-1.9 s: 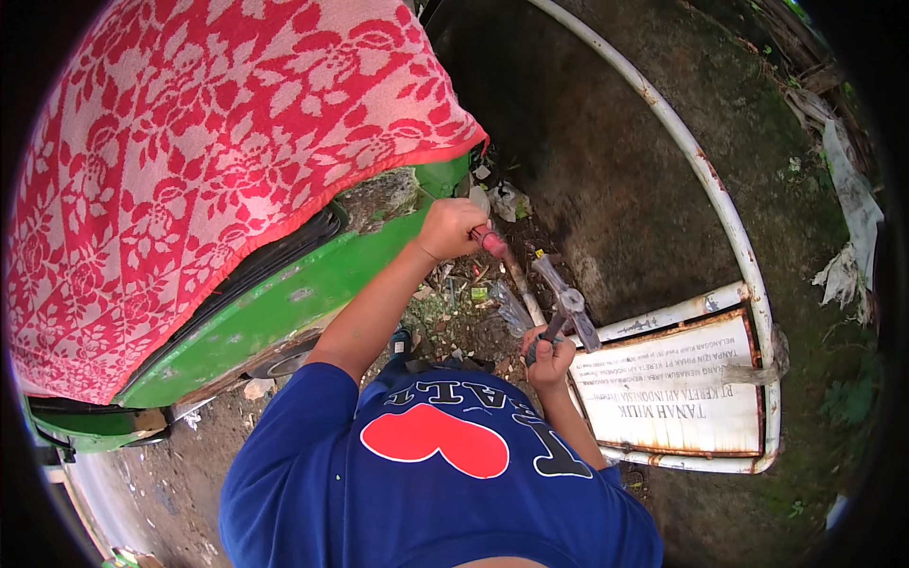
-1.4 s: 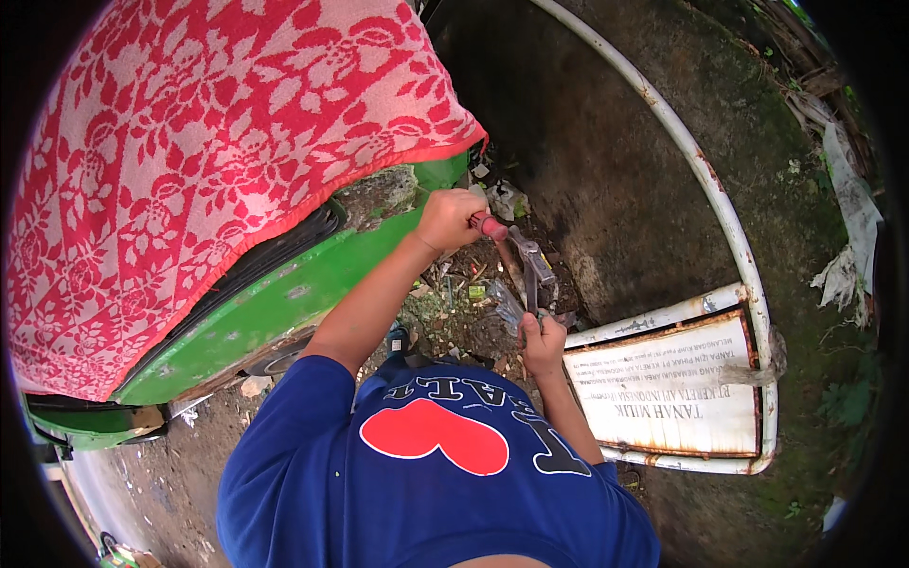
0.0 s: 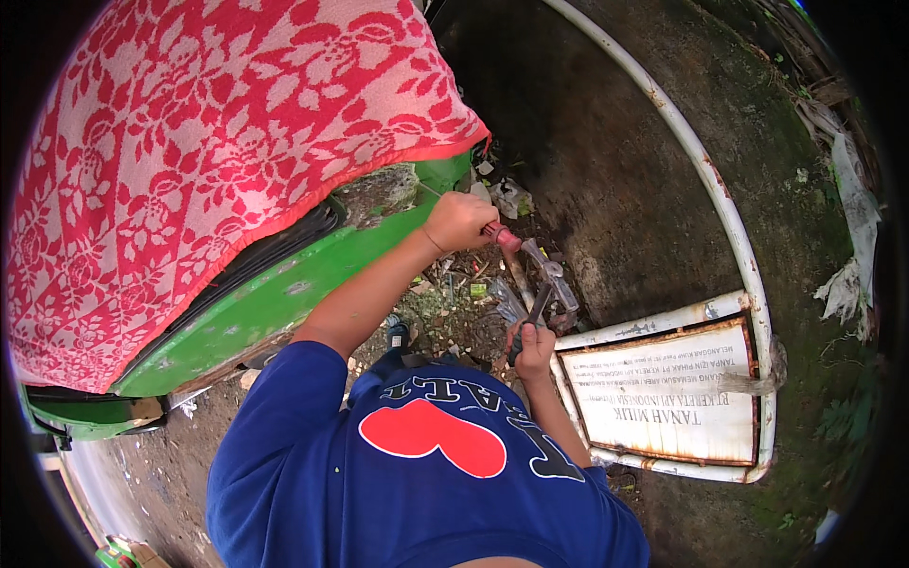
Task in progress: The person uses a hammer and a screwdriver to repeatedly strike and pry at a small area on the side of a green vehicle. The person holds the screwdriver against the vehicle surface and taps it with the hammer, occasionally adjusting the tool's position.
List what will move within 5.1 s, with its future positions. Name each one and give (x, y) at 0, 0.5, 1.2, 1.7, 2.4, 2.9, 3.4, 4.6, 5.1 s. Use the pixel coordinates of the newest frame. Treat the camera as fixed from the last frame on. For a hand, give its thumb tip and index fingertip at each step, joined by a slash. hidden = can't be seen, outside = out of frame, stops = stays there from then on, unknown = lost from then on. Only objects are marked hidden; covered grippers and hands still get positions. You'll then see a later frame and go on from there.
red-handled screwdriver: (476, 220) (480, 221) (478, 222) (477, 219) (474, 226) (469, 230) stops
metal hammer with dark grip: (538, 304) (546, 311) (571, 310) (551, 295) (574, 291) (571, 290) (564, 291) stops
left hand: (492, 233)/(484, 225) (494, 235)/(485, 226) (495, 230)/(486, 221) (492, 232)/(483, 224) (487, 236)/(482, 229) (483, 239)/(480, 234) (489, 231)/(471, 229) (491, 237)/(460, 233) (491, 237)/(464, 234)
right hand: (534, 327)/(516, 336) (531, 324)/(516, 334) (566, 329)/(532, 338) (554, 315)/(531, 330) (565, 308)/(553, 304) (565, 307)/(552, 310) (559, 309)/(546, 314) (556, 316)/(542, 321) (554, 319)/(540, 323)

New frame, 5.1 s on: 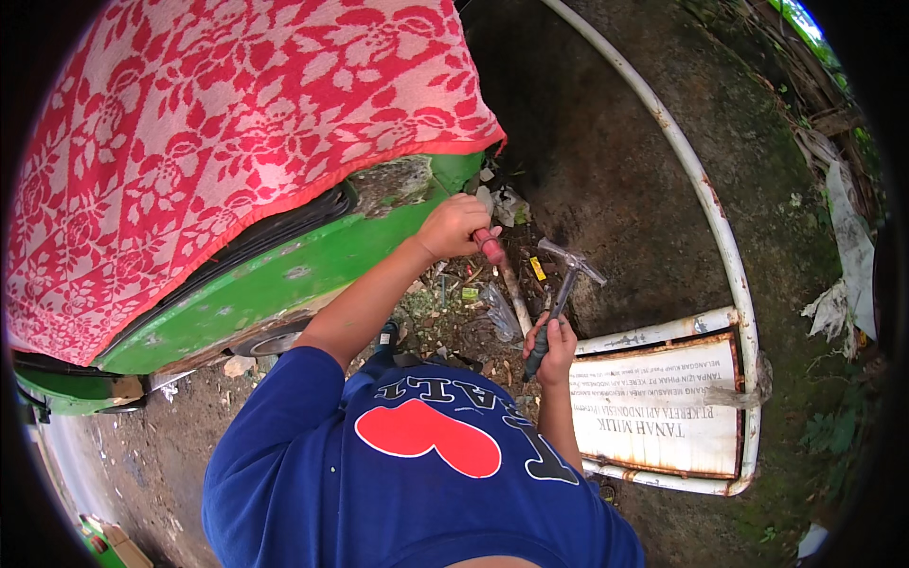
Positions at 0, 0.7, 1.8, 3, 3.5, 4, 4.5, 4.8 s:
red-handled screwdriver: (472, 226) (474, 231) (484, 216) (460, 218) (467, 220) (459, 221) (453, 223) (448, 224)
metal hammer with dark grip: (561, 300) (552, 304) (585, 313) (563, 288) (572, 292) (570, 291) stops
left hand: (499, 236)/(473, 230) (488, 240)/(485, 235) (499, 229)/(496, 219) (473, 228)/(480, 217) (479, 233)/(480, 222) (488, 231)/(466, 225) (482, 227)/(461, 226) (474, 226)/(455, 225)
right hand: (553, 320)/(539, 323) (543, 325)/(528, 328) (564, 319)/(543, 326) (562, 303)/(539, 316) (570, 306)/(547, 320) unknown

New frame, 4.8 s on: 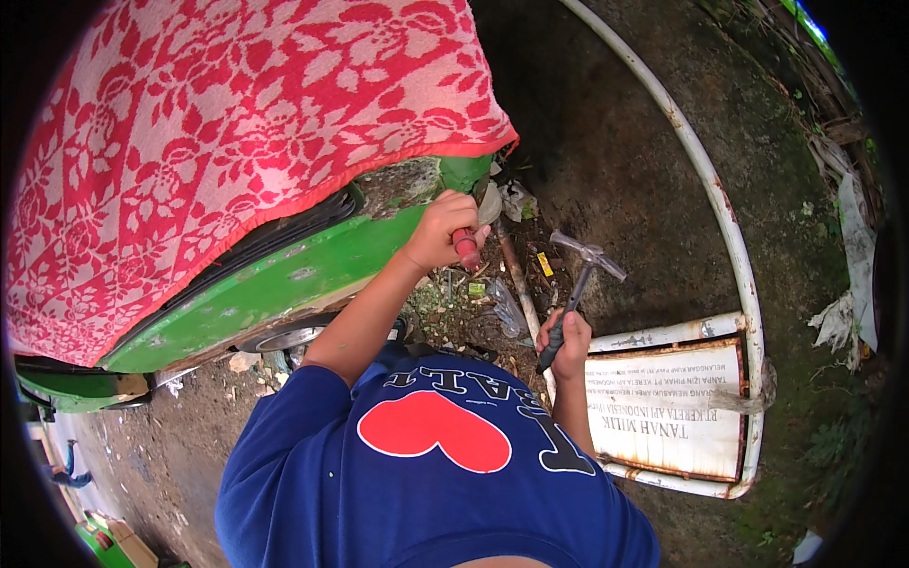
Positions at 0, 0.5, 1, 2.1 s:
metal hammer with dark grip: (575, 297) (574, 297) (574, 297) (567, 329)

